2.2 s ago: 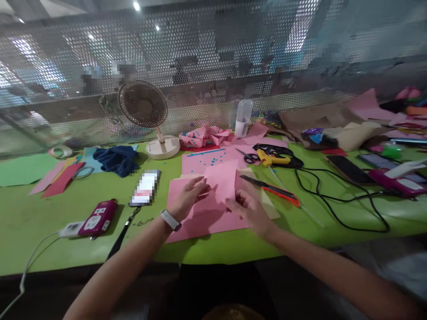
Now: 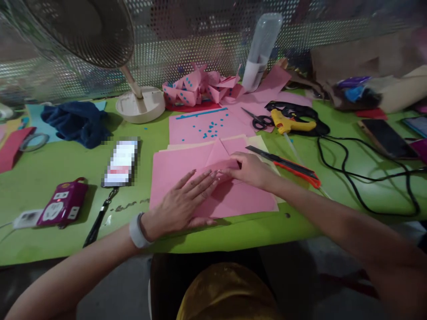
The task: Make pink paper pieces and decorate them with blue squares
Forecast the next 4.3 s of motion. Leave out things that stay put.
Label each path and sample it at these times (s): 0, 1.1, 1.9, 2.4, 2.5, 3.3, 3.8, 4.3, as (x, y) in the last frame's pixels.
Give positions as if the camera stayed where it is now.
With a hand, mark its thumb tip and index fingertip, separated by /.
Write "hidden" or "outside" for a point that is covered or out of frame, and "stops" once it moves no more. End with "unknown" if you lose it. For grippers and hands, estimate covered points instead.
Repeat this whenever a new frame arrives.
left hand: (214, 222)/(223, 184) (215, 219)/(224, 182) (193, 189)/(209, 179) (194, 192)/(214, 180) (195, 193)/(214, 181) (198, 193)/(214, 183) stops
right hand: (220, 169)/(230, 170) (231, 197)/(218, 173) unknown

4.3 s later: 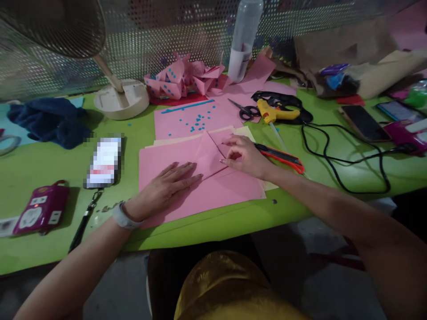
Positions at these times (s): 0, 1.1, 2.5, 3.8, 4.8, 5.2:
left hand: (187, 187)/(203, 177) (191, 195)/(204, 182) (191, 196)/(204, 174) (188, 181)/(194, 174) (190, 187)/(206, 179) (192, 189)/(207, 179)
right hand: (221, 162)/(229, 163) (225, 161)/(230, 160) (221, 178)/(215, 156) (223, 168)/(214, 158) (231, 153)/(229, 153) (209, 180)/(218, 179)

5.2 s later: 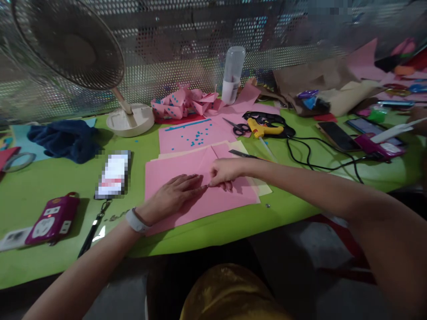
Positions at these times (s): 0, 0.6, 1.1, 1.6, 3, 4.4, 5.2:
orange and black utility knife: (246, 156) (246, 156) (246, 156) (246, 156) (257, 160) (245, 158) (246, 158)
left hand: (195, 196)/(207, 187) (190, 194)/(207, 187) (177, 198)/(198, 192) (214, 185)/(198, 196) (211, 204)/(213, 172) (212, 208)/(218, 180) unknown
right hand: (209, 187)/(217, 186) (230, 179)/(241, 175) (214, 186)/(224, 184) (213, 186)/(223, 184) (257, 165)/(259, 162) (250, 162)/(244, 157) (250, 161)/(245, 156)

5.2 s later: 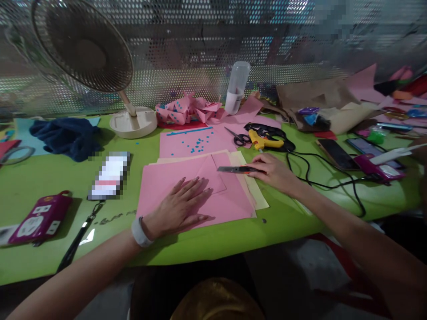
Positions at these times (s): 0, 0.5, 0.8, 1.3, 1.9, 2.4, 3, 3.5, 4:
orange and black utility knife: (244, 170) (244, 173) (246, 170) (245, 175) (248, 185) (247, 188) (237, 192) (234, 195) (232, 197)
right hand: (249, 173)/(244, 168) (249, 176)/(244, 170) (249, 175)/(246, 170) (251, 178)/(246, 174) (253, 188)/(246, 181) (253, 194)/(243, 186) (247, 199)/(238, 189) (243, 201)/(234, 192) (240, 203)/(231, 194)

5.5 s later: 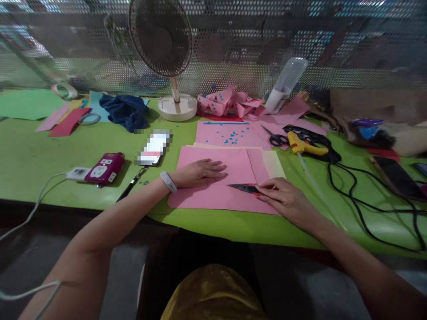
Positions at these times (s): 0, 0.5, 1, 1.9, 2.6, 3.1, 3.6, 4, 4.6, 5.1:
orange and black utility knife: (251, 188) (245, 186) (239, 188) (257, 186) (234, 185) (232, 186) (223, 195) (287, 164) (298, 173) (298, 173)
left hand: (214, 179)/(229, 176) (216, 179)/(228, 176) (216, 179)/(228, 175) (215, 178)/(230, 174) (216, 177)/(229, 174) (215, 177)/(229, 174) (216, 178)/(229, 174) (216, 177)/(231, 172) (213, 170)/(222, 149) (219, 192)/(227, 166)
right hand: (259, 195)/(251, 188) (255, 194)/(246, 186) (251, 195)/(241, 188) (265, 194)/(257, 185) (246, 193)/(238, 186) (245, 193)/(236, 189) (244, 200)/(233, 195) (295, 174)/(290, 168) (257, 155)/(256, 147) (251, 185)/(248, 152)

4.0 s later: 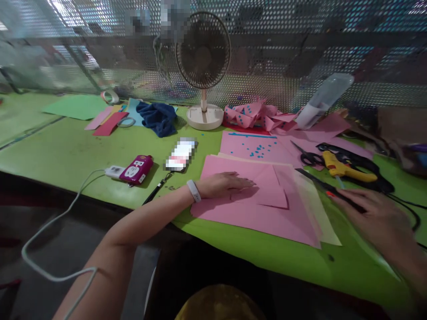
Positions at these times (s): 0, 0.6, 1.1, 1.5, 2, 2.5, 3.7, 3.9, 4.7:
pink paper sheet: (262, 187) (263, 184) (263, 186) (261, 179) (262, 175) (260, 186) (246, 179) (251, 181) (249, 182)
orange and black utility knife: (330, 190) (366, 210) stops
left hand: (244, 192)/(259, 188) (242, 185)/(253, 164) (245, 209)/(255, 181) (243, 195)/(254, 184) (237, 170)/(240, 170) (234, 162)/(239, 158) (237, 177)/(238, 164) (242, 197)/(247, 192) (239, 191)/(245, 192)
right hand: (336, 202)/(330, 193) (292, 175)/(290, 165) (282, 206)/(279, 170) (277, 192)/(268, 188) (287, 183)/(280, 165) (269, 200)/(276, 209) (268, 189)/(255, 188) (261, 193)/(255, 193) (255, 196)/(251, 195)

